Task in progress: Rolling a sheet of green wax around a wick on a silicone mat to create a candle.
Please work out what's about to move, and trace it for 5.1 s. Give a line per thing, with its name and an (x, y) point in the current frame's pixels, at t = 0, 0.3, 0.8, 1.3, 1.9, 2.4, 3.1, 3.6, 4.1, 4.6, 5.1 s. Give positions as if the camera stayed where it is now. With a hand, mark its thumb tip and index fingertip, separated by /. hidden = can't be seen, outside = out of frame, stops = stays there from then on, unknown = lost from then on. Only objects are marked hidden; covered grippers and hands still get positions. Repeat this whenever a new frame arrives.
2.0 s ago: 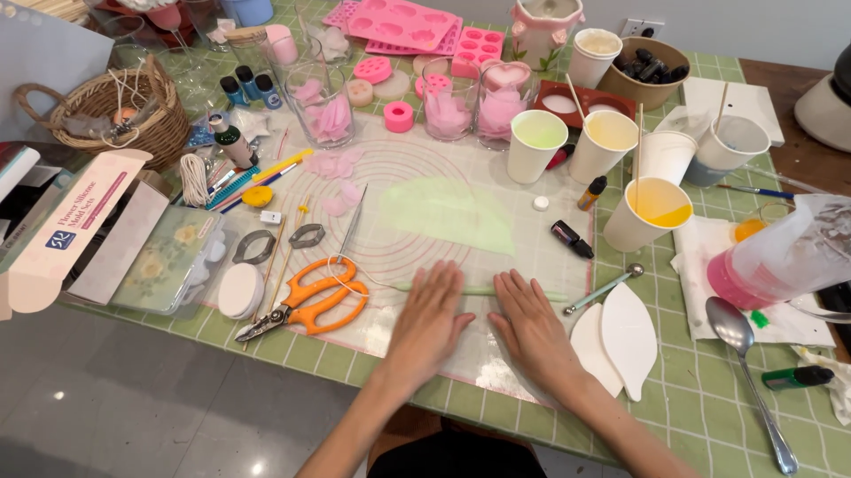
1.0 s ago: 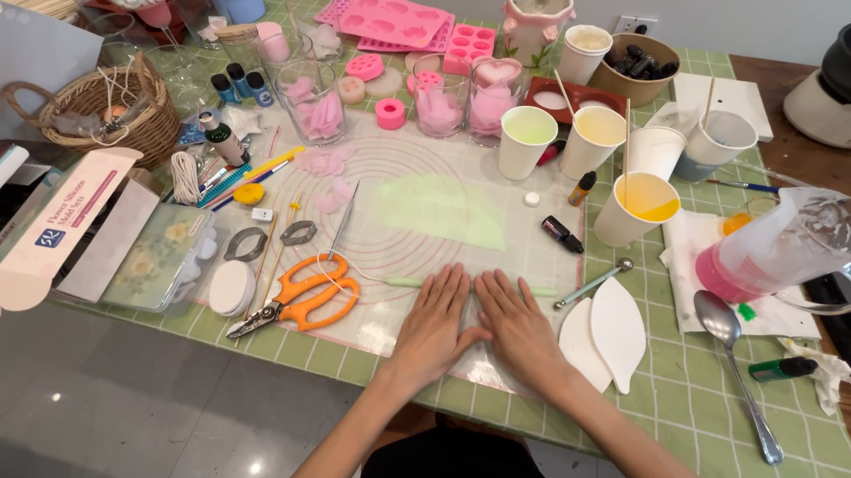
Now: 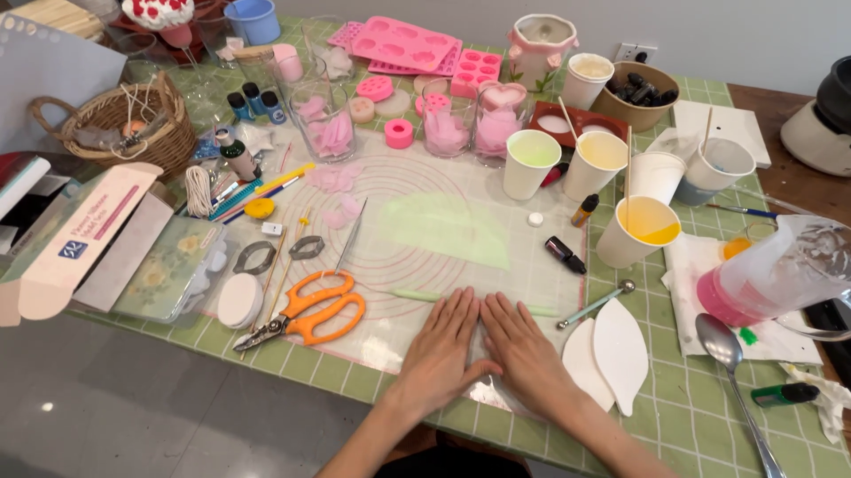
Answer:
left hand: (500, 361)/(473, 292) (501, 360)/(471, 288) (504, 353)/(472, 285) (470, 334)/(438, 278) (465, 340)/(434, 280) (478, 325)/(453, 273) (527, 308)/(526, 301) (528, 304)/(527, 297) (536, 305)/(534, 295) stops
right hand: (490, 338)/(486, 299) (487, 332)/(487, 295) (486, 327)/(485, 291) (463, 323)/(464, 285) (459, 328)/(463, 288) (478, 322)/(478, 281) (550, 313)/(553, 302) (551, 310)/(554, 304) (552, 310)/(553, 294) (556, 310)/(553, 292) (556, 300)/(552, 298)

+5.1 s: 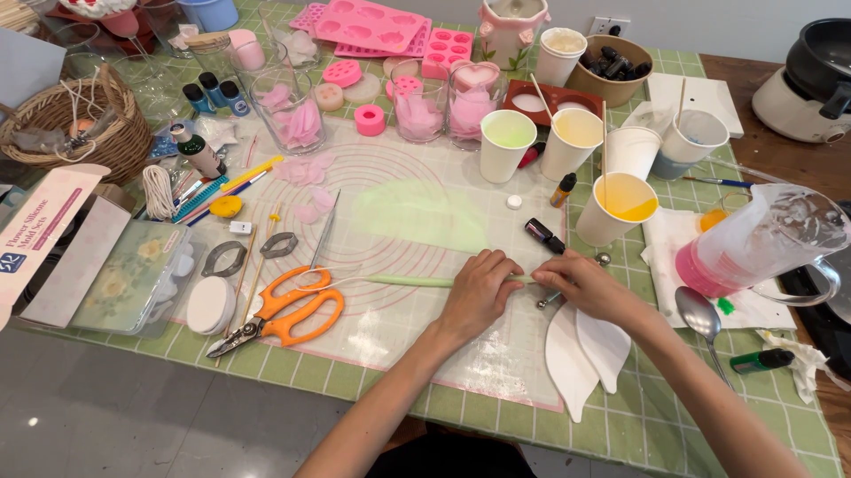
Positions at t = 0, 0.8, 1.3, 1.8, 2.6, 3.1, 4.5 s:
left hand: (519, 286)/(517, 277) (519, 285)/(516, 275) (520, 284)/(519, 277) (521, 284)/(520, 277) (469, 283)/(474, 258) (434, 302)/(429, 266) (437, 325)/(436, 284)
right hand: (538, 281)/(534, 278) (535, 289)/(536, 288) (533, 294)/(534, 284) (537, 291)/(540, 282) (533, 301)/(533, 266) (462, 317)/(474, 266) (460, 348)/(475, 291)

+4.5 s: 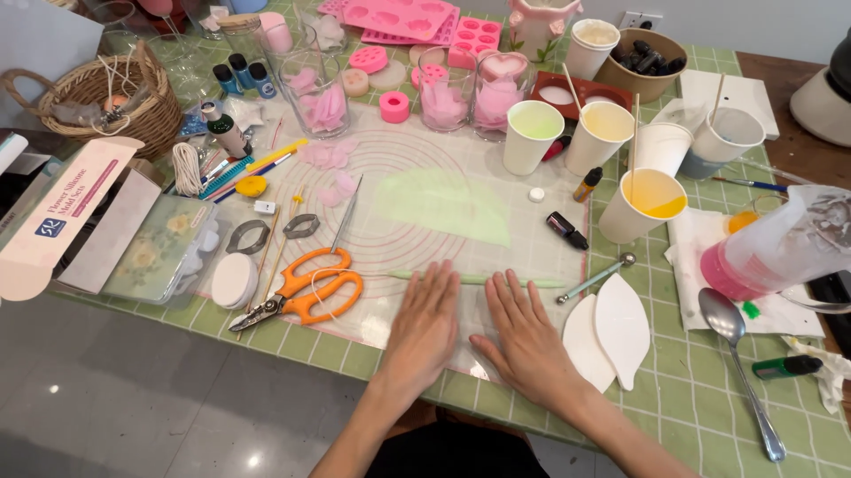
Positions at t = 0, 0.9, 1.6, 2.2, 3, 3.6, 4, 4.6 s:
green wax roll with wick: (476, 279) (477, 272) (473, 276) (471, 283) (466, 267) (462, 251) (463, 255) (456, 254)
left hand: (452, 312)/(453, 270) (464, 304)/(469, 263) (470, 302)/(471, 262) (423, 290)/(425, 250) (330, 247)/(318, 209) (310, 254)/(298, 220) (361, 252)/(360, 223) (402, 256)/(401, 247)
right hand: (474, 335)/(492, 280) (475, 305)/(482, 266) (482, 309)/(488, 271) (478, 308)/(488, 266) (413, 238)/(435, 188) (370, 268)/(395, 218) (387, 270)/(403, 219) (511, 265)/(509, 252)

